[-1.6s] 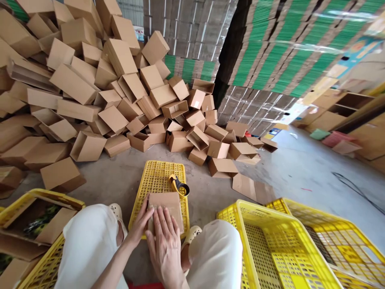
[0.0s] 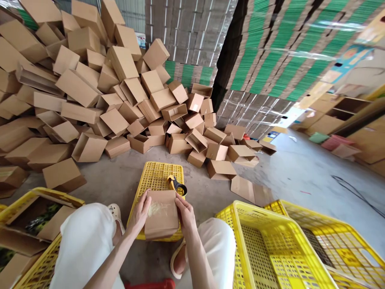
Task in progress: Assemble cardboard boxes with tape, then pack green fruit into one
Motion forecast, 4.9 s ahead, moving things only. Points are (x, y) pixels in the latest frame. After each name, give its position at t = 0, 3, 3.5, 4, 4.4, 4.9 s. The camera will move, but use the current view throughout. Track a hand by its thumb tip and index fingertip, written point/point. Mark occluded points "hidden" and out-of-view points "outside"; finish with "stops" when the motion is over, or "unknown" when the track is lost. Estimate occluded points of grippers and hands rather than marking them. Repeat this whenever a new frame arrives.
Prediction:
right hand: (176, 198)/(173, 192) (150, 222)/(151, 209) (172, 218)/(178, 208) (152, 218)/(152, 207) (158, 222)/(160, 210) (175, 219)/(178, 208)

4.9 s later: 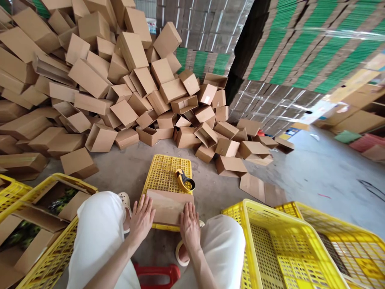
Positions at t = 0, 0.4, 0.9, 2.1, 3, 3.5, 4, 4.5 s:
left hand: (152, 209)/(152, 198) (157, 212)/(162, 202) (159, 210)/(163, 200) (155, 221)/(160, 206) (155, 220)/(162, 206) (163, 221)/(168, 206) (155, 207)/(150, 194) (147, 202)/(147, 200)
right hand: (184, 213)/(187, 203) (175, 213)/(174, 202) (175, 213)/(174, 202) (178, 219)/(175, 206) (181, 215)/(178, 205) (173, 218)/(171, 207) (189, 210)/(192, 202) (195, 205)/(188, 212)

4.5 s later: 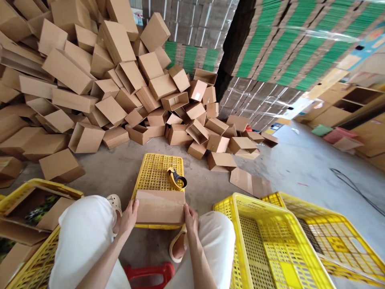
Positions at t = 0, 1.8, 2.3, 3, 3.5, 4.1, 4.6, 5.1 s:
taped cardboard box: (160, 208) (159, 205) (161, 205) (162, 205) (162, 204) (158, 205) (159, 206) (168, 199)
left hand: (137, 203)/(138, 201) (147, 197)/(139, 195) unknown
right hand: (186, 202)/(180, 209) (177, 199)/(182, 192) (143, 212)/(145, 198) (186, 200)/(183, 201) (171, 208)/(178, 190) (156, 213)/(165, 192) (168, 191)/(173, 181) (175, 185)/(178, 177)

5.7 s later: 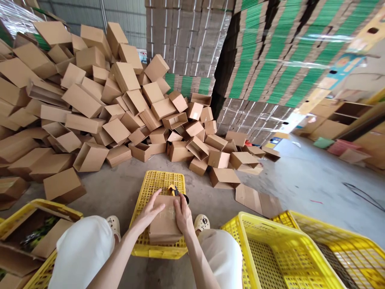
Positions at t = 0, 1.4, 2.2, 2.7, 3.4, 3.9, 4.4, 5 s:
taped cardboard box: (165, 219) (165, 219) (168, 225) (168, 223) (167, 225) (155, 217) (141, 219) (156, 223)
left hand: (163, 202)/(161, 190) (159, 207)/(161, 196) (161, 208)/(159, 200) (161, 208)/(160, 201) (171, 221)/(165, 203) (143, 206)/(139, 194) (121, 207)/(122, 202) unknown
right hand: (177, 200)/(178, 192) (166, 230)/(166, 212) (182, 224)/(189, 209) (183, 219)/(185, 206) (182, 210)/(179, 204) (142, 222)/(146, 206) (166, 223)/(165, 219) (171, 230)/(178, 220)

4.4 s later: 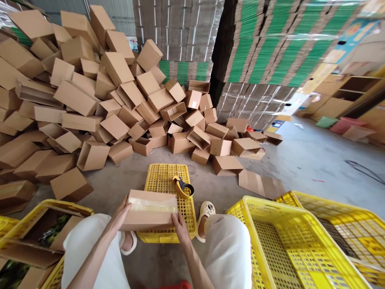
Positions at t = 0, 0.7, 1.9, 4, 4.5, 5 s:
taped cardboard box: (150, 210) (165, 212) (163, 214) (173, 209) (160, 208) (156, 208)
right hand: (174, 212)/(173, 209) (179, 218)/(186, 208) (166, 217)/(166, 206) (164, 228)/(174, 203) (156, 224)/(155, 205) (150, 225)/(149, 207)

